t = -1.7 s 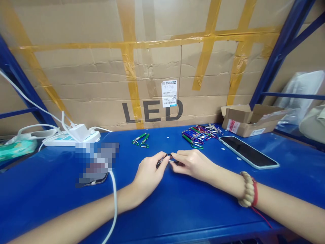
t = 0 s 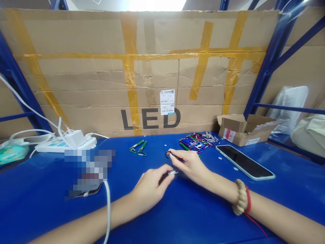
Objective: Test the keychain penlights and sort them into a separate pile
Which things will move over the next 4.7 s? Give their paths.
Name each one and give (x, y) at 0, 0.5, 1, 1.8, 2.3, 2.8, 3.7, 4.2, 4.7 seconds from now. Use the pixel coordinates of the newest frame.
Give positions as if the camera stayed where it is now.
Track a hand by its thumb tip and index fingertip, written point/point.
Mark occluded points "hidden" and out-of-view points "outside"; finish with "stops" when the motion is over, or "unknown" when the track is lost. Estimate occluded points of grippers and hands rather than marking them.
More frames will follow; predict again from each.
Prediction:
black penlight barrel: (166, 176) (158, 166) (160, 167) (163, 164) (151, 156) (151, 157) (153, 159) stops
black carabiner clip: (170, 155) (174, 157) (168, 169) stops
small silver button batteries: (173, 173) (164, 159) (164, 162) (170, 160) (166, 175) (167, 177) (172, 200) (173, 204) (173, 204)
left hand: (172, 172)/(173, 175) (166, 163)/(166, 164) (166, 164)/(167, 169) (167, 159)/(163, 170) (158, 154)/(159, 157) (158, 154)/(159, 158) (161, 155)/(162, 160) stops
right hand: (170, 156)/(166, 160) (179, 156)/(170, 156) (165, 158)/(163, 163) (172, 153)/(166, 157) (163, 171)/(161, 175) (164, 174)/(161, 178) (168, 196)/(164, 202) (170, 199)/(165, 206) (170, 200)/(166, 206)

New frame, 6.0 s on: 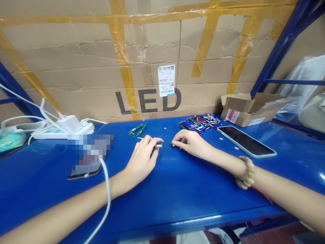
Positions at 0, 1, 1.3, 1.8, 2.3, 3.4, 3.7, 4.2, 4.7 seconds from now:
black penlight barrel: (156, 146) (155, 153) (154, 146) (156, 145) (157, 146) (153, 150) (150, 142) (156, 148) (156, 149)
small silver button batteries: (173, 145) (169, 143) (170, 145) (162, 145) (163, 147) hidden hidden hidden hidden
left hand: (159, 147)/(164, 143) (157, 142)/(165, 141) (154, 138)/(159, 138) (156, 140)/(157, 133) (159, 140)/(157, 136) (155, 144)/(166, 140) (153, 136)/(155, 130) (157, 145)/(159, 134) (157, 143)/(159, 135)
right hand: (172, 142)/(172, 145) (170, 141)/(169, 142) (171, 143)/(168, 144) (167, 145)/(165, 142) (165, 148)/(164, 147) (172, 137)/(168, 139) (170, 140)/(167, 140) (167, 151)/(164, 147) (165, 152)/(164, 150)

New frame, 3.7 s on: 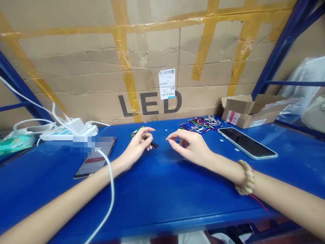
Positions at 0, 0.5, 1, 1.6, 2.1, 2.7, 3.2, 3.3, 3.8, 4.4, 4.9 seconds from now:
black penlight barrel: (152, 143) (157, 149) (157, 150) (158, 150) (159, 153) (162, 147) (148, 137) (152, 140) (152, 143) (152, 141) (151, 147)
left hand: (154, 138)/(156, 132) (158, 146)/(160, 136) (159, 145)/(160, 136) (160, 144)/(163, 137) (162, 150)/(165, 141) (164, 143)/(166, 141) (157, 137)/(157, 138) (159, 140)/(160, 141) (152, 143)/(156, 142) (153, 146)/(155, 139) (152, 152)/(151, 143)
right hand: (170, 141)/(167, 141) (167, 152)/(165, 149) (166, 153)/(165, 151) (165, 151)/(165, 149) (169, 150)/(165, 154) (168, 145)/(170, 147) (183, 124)/(181, 123) (182, 126)/(180, 125) (176, 133)/(174, 132) (176, 151)/(175, 150) (177, 154)/(177, 153)

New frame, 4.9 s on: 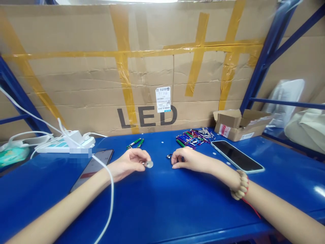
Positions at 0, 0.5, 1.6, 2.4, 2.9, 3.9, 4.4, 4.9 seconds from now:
black penlight barrel: (146, 163) (160, 159) (161, 158) (157, 156) (156, 155) (154, 149) (154, 146) (153, 156)
left hand: (148, 168)/(147, 159) (159, 160)/(164, 159) (163, 159)/(163, 155) (154, 156)/(164, 155) (158, 152)/(165, 151) (162, 157)/(167, 152) (159, 151)/(159, 148) (161, 158)/(160, 156)
right hand: (172, 168)/(172, 166) (169, 166)/(167, 166) (162, 158)/(162, 158) (174, 148)/(169, 147) (169, 155)/(166, 150) (164, 157)/(162, 155) (170, 149)/(170, 149) (171, 148)/(169, 149)

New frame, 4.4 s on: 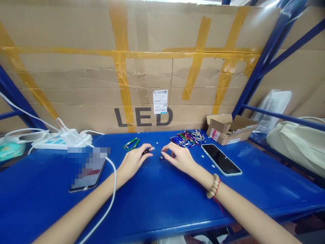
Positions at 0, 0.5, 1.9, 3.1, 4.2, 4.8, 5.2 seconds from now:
black penlight barrel: (148, 150) (147, 158) (149, 158) (148, 156) (148, 155) (153, 162) (140, 148)
left hand: (153, 155)/(153, 151) (154, 161)/(153, 159) (155, 149)/(151, 163) (147, 149)/(154, 153) (146, 150)/(154, 153) (155, 159)/(156, 161) (147, 146)/(150, 145)
right hand: (163, 153)/(163, 153) (164, 153)/(162, 153) (160, 158)/(161, 158) (156, 161)/(152, 156) (153, 163)/(152, 156) (162, 152)/(160, 147) (148, 177)/(143, 166)

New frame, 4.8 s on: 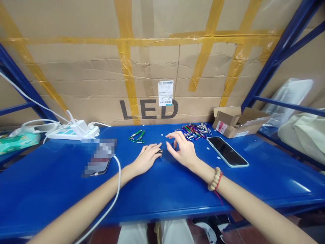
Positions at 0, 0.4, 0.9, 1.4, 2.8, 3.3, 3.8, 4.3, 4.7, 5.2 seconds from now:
black penlight barrel: (159, 152) (146, 139) (150, 142) hidden hidden hidden hidden hidden hidden hidden
black carabiner clip: hidden (173, 147) (173, 147) hidden (171, 147) (174, 147) (176, 146) (179, 146) (180, 143) (179, 146)
left hand: (161, 150)/(162, 151) (152, 137)/(155, 136) (156, 140)/(159, 140) (163, 140)/(163, 141) (159, 144)/(161, 141) (160, 146)/(162, 141) (162, 145)/(162, 141) (160, 145)/(162, 142) stops
right hand: (168, 143)/(166, 138) (154, 166)/(149, 156) (149, 169)/(151, 166) (159, 141)/(157, 144) (165, 152)/(167, 145) (172, 149)/(172, 148) (173, 149)/(172, 148) (173, 149)/(173, 148) (175, 143)/(174, 142) (177, 148)/(177, 147)

